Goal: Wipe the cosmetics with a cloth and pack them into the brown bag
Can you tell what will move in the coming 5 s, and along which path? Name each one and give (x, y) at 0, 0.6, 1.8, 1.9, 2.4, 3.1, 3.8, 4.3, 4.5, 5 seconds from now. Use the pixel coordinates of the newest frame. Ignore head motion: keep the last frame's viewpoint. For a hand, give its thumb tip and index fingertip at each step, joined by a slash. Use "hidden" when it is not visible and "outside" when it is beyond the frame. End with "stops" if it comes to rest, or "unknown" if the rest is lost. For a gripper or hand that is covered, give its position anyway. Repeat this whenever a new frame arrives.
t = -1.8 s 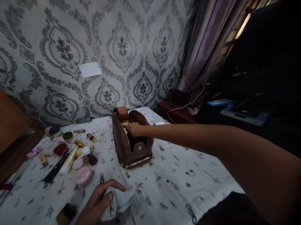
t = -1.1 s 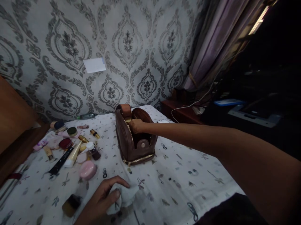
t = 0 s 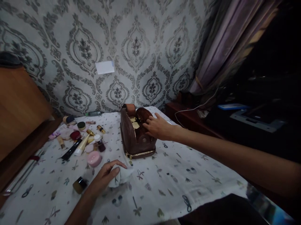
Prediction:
white cloth: (120, 176) (112, 179) (84, 168) (82, 161) (70, 161) (105, 142) (104, 156) (101, 156) stops
dark red bottle with white cap: (101, 144) (101, 144) (100, 143) (100, 143) (103, 140) (111, 150) (112, 156) stops
left hand: (120, 167)/(125, 169) (119, 165)/(124, 168) (88, 169)/(84, 163) (88, 165)/(83, 159) (74, 159)/(73, 153) (107, 148)/(109, 138) (108, 152)/(110, 147) (106, 152)/(105, 150) unknown
right hand: (147, 133)/(149, 129) (136, 137)/(138, 141) (96, 147)/(99, 138) (97, 147)/(99, 138) (102, 142)/(102, 137) (109, 152)/(108, 145) (112, 153)/(110, 148) (112, 155)/(111, 149) (112, 157)/(112, 147) (107, 163)/(113, 146)

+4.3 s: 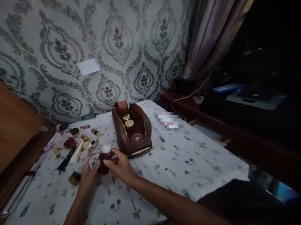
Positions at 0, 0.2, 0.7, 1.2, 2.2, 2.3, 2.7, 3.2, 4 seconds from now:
white cloth: (94, 162) (94, 162) (93, 162) (94, 164) (93, 163) (94, 165) (95, 168) (94, 161) hidden
dark red bottle with white cap: (105, 161) (105, 159) (105, 159) (106, 160) (104, 158) (101, 162) (103, 160) (105, 157) (99, 165)
right hand: (103, 161)/(103, 153) (103, 163)/(103, 152) (98, 170)/(105, 150) (101, 167)/(104, 148) (100, 168)/(101, 150) (99, 175)/(97, 157) (100, 170)/(102, 152) (103, 163)/(104, 149) (99, 174)/(97, 159)

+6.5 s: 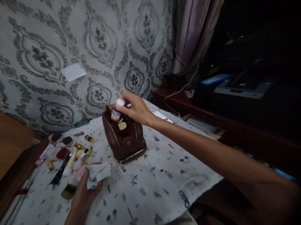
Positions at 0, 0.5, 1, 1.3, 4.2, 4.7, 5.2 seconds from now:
white cloth: (99, 173) (99, 172) (100, 173) (101, 173) (102, 175) (100, 173) (91, 178)
dark red bottle with white cap: (117, 111) (111, 116) (111, 117) (113, 119) (115, 119) stops
right hand: (117, 107)/(119, 104) (113, 115)/(109, 114) (112, 116)/(109, 115) (115, 117)/(110, 118) (117, 120)/(112, 119) (110, 109)/(111, 111) (90, 186)/(97, 184)

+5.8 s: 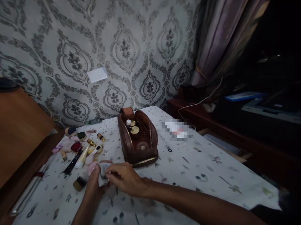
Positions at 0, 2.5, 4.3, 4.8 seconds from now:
white cloth: (103, 173) (111, 169) (107, 179) (104, 179)
green translucent bottle: (94, 121) (93, 129) (106, 162) (103, 161)
right hand: (108, 175)/(105, 177) (109, 175)/(107, 162) (110, 174)/(111, 169) (110, 173)/(108, 163)

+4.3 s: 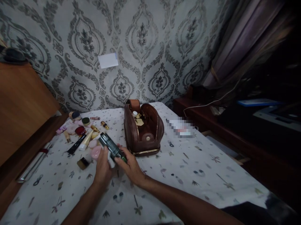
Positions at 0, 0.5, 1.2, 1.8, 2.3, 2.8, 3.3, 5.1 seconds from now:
white cloth: (111, 161) (109, 161) (100, 158) (100, 159) (98, 159) (110, 167) (102, 162) (117, 145)
green translucent bottle: (112, 147) (109, 146) (104, 149) (106, 152) (102, 151) (108, 147) (108, 153) (151, 108)
left hand: (111, 150)/(111, 146) (108, 145)/(112, 144) (97, 140)/(103, 142) (100, 142)/(102, 142) (93, 140)/(98, 141) (110, 148)/(113, 147) (99, 144)/(102, 143) (119, 132)/(118, 134)
right hand: (115, 158)/(116, 153) (115, 157)/(112, 148) (112, 161)/(113, 155) (114, 168)/(113, 157) (108, 165)/(112, 164) (113, 162)/(114, 156) (115, 167)/(112, 157) (150, 98)/(151, 98)

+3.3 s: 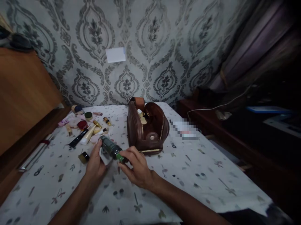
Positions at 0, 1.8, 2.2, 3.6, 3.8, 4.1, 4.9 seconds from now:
white cloth: (105, 157) (121, 142) hidden hidden hidden hidden (127, 99)
green translucent bottle: (111, 149) (158, 107) (152, 110) (145, 107) (144, 109) (141, 103) hidden
left hand: (103, 139)/(106, 138) (124, 129)/(122, 131) (145, 108)/(145, 107) (138, 106)/(142, 103) (138, 106)/(142, 104) (138, 103)/(141, 103) (133, 102)/(131, 100)
right hand: (120, 163)/(117, 153) (158, 96)/(158, 96) (154, 97)/(154, 98) (145, 107)/(143, 105) (144, 109)/(140, 107) (143, 107)/(141, 105) (143, 110)/(138, 105)

